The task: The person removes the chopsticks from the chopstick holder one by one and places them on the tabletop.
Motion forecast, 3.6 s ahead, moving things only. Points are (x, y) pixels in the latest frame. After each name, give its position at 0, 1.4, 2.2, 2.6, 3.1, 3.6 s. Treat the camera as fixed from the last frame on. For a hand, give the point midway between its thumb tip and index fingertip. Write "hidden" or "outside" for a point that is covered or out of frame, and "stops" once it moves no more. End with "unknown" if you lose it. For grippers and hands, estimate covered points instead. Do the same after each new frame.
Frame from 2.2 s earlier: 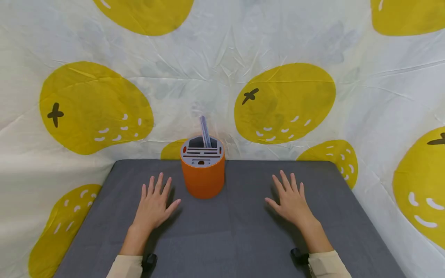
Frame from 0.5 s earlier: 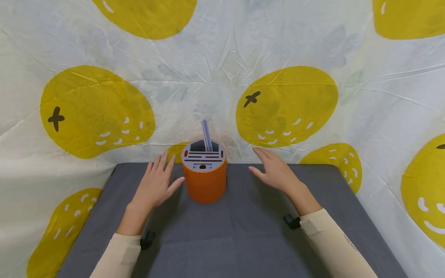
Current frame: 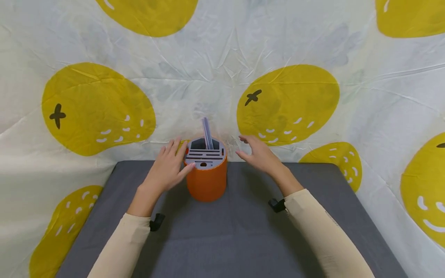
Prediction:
light blue chopstick: hidden hidden (211, 138) (214, 132) (222, 124) (239, 112)
left hand: (194, 153) (204, 155) unknown
right hand: (242, 144) (213, 133) (215, 132) (218, 127) (228, 113) (248, 101)

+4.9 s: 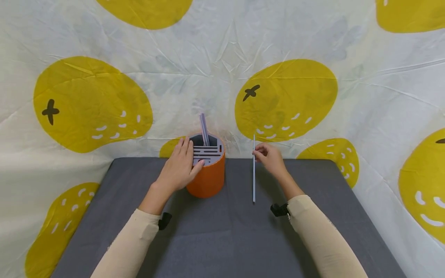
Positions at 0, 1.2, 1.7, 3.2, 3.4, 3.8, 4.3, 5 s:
light blue chopstick: (254, 169) (246, 191) (245, 191) stops
right hand: (258, 152) (248, 174) (247, 175) (245, 166) (243, 160) (237, 146) (222, 132) (208, 131)

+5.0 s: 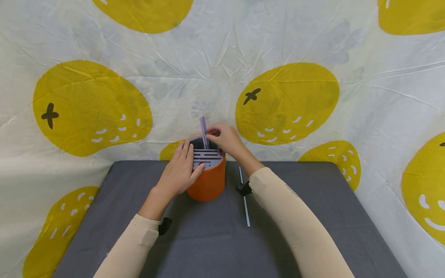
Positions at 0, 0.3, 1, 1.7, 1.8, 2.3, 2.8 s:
light blue chopstick: hidden (202, 135) (201, 134) (203, 135) (204, 135) (215, 128) (228, 118)
right hand: (209, 134) (207, 136) (205, 138) (207, 136) (208, 134) (219, 124) (239, 107)

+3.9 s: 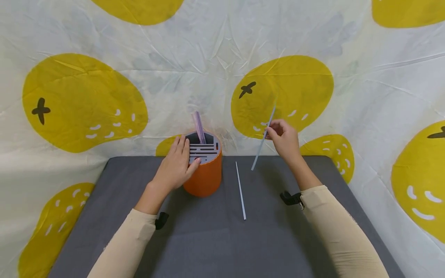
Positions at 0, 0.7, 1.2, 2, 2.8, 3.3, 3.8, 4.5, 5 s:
light blue chopstick: (264, 137) (257, 169) (253, 180) (252, 187) (251, 189) (251, 190) (248, 193) stops
right hand: (271, 127) (262, 154) (257, 164) (254, 172) (251, 174) (251, 175) (252, 175) (248, 164) (236, 144)

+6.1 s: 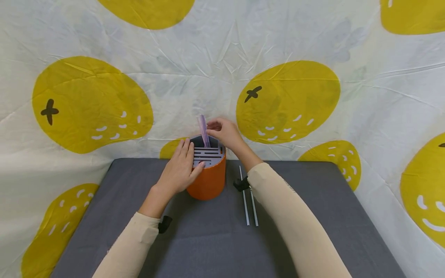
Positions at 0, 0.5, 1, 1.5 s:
purple chopstick: (206, 132) (206, 132) (210, 131) (218, 125)
right hand: (210, 128) (209, 129) (213, 127) (222, 118)

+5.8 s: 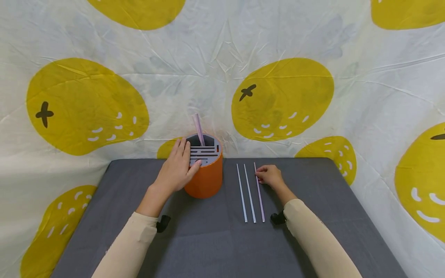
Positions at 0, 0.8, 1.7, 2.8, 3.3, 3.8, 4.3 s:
purple chopstick: (259, 192) (259, 194) (253, 207) stops
purple chopstick: hidden hidden (201, 131) (201, 131) (201, 131) (202, 130) (210, 123)
right hand: (260, 174) (260, 172) (238, 141) (205, 128) (204, 129) (205, 127) (213, 115)

